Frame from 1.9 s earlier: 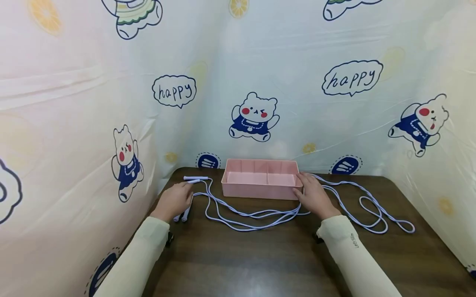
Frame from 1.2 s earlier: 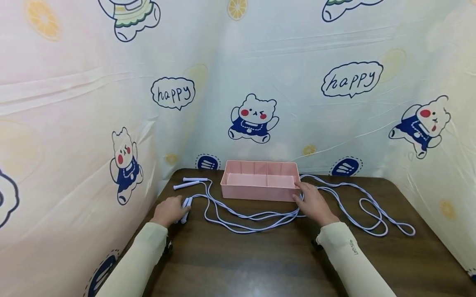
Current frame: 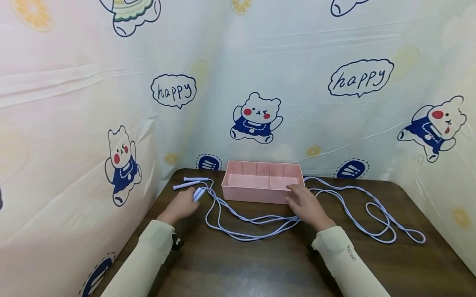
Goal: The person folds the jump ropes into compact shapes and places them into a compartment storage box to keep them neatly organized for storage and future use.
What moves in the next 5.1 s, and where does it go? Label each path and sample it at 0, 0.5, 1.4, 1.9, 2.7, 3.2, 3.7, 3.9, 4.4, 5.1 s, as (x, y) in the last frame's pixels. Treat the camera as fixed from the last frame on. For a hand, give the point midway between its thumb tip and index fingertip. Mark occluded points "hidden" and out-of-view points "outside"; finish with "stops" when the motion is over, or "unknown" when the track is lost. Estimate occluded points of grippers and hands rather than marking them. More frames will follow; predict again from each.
light blue jump rope: (199, 194) (226, 190) (256, 196) (263, 199) (230, 172) (227, 169) (230, 171) (236, 173) (257, 191) (260, 210)
left hand: (189, 201) (220, 195) (253, 198) (259, 208) (228, 182) (226, 171) (228, 172) (234, 176) (253, 197) (256, 215)
right hand: (280, 194) (269, 190) (263, 188) (275, 181) (277, 190) (276, 184) (264, 208) (262, 211) (258, 212) (253, 203)

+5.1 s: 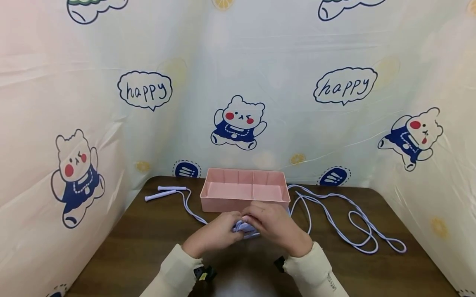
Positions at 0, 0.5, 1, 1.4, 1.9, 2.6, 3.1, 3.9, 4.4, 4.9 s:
light blue jump rope: (244, 226) (249, 229) (241, 209) (245, 205) (245, 223) (252, 237) (238, 207) (239, 204) (242, 225) (250, 228)
left hand: (239, 231) (238, 233) (232, 205) (233, 206) (234, 228) (238, 246) (229, 215) (231, 208) (232, 228) (238, 235)
right hand: (236, 219) (246, 215) (243, 215) (242, 228) (242, 231) (242, 225) (239, 218) (240, 235) (239, 221) (244, 216)

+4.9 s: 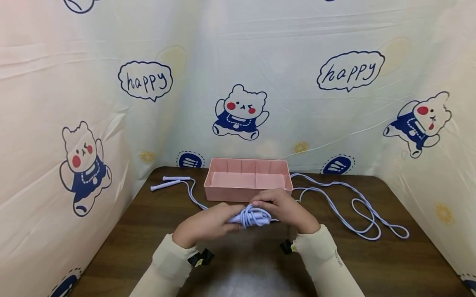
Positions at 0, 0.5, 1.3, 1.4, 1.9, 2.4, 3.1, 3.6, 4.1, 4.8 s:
light blue jump rope: (251, 217) (237, 192) (229, 181) (228, 181) (242, 187) (254, 205) (259, 192) (251, 176) (252, 175) (250, 182)
left hand: (239, 224) (227, 199) (216, 187) (215, 187) (230, 192) (242, 208) (245, 193) (236, 182) (238, 181) (232, 187)
right hand: (245, 206) (242, 211) (245, 213) (245, 215) (254, 193) (250, 177) (253, 180) (245, 187) (245, 200) (243, 206)

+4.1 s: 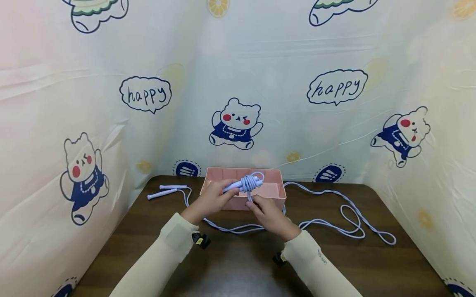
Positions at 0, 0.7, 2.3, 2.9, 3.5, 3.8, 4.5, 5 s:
light blue jump rope: (247, 183) (244, 190) (254, 192) (246, 182) (236, 173) (233, 172) (238, 182) (253, 209)
left hand: (233, 188) (228, 194) (237, 199) (228, 190) (219, 178) (217, 176) (221, 186) (236, 209)
right hand: (240, 207) (238, 212) (236, 194) (228, 202) (232, 219) (233, 221) (238, 215) (249, 185)

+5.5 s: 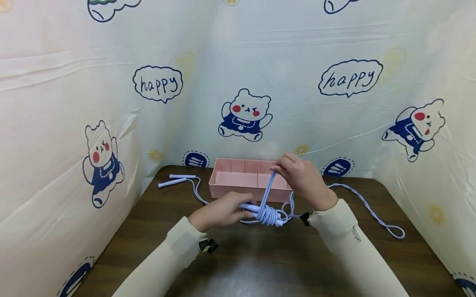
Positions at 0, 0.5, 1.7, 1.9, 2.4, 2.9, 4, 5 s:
light blue jump rope: (266, 214) (266, 213) (249, 174) (247, 172) (244, 169) (243, 168) (261, 202) (262, 198)
left hand: (249, 214) (248, 211) (229, 175) (228, 174) (225, 172) (225, 171) (242, 200) (243, 199)
right hand: (267, 171) (264, 176) (239, 201) (239, 206) (239, 209) (240, 208) (254, 178) (257, 180)

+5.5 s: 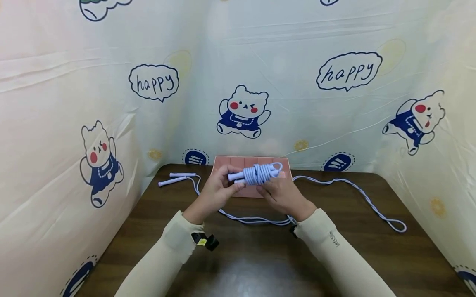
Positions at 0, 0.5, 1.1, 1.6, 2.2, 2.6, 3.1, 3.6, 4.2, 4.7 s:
light blue jump rope: (257, 174) (253, 171) (248, 167) (252, 181) (259, 202) (258, 209) (259, 200) (252, 184) (244, 164) (249, 177)
left hand: (236, 179) (234, 176) (229, 173) (239, 184) (241, 199) (240, 205) (238, 196) (230, 183) (224, 170) (230, 178)
right hand: (250, 187) (240, 199) (243, 201) (251, 190) (249, 188) (252, 187) (250, 187) (251, 192) (249, 194) (253, 190)

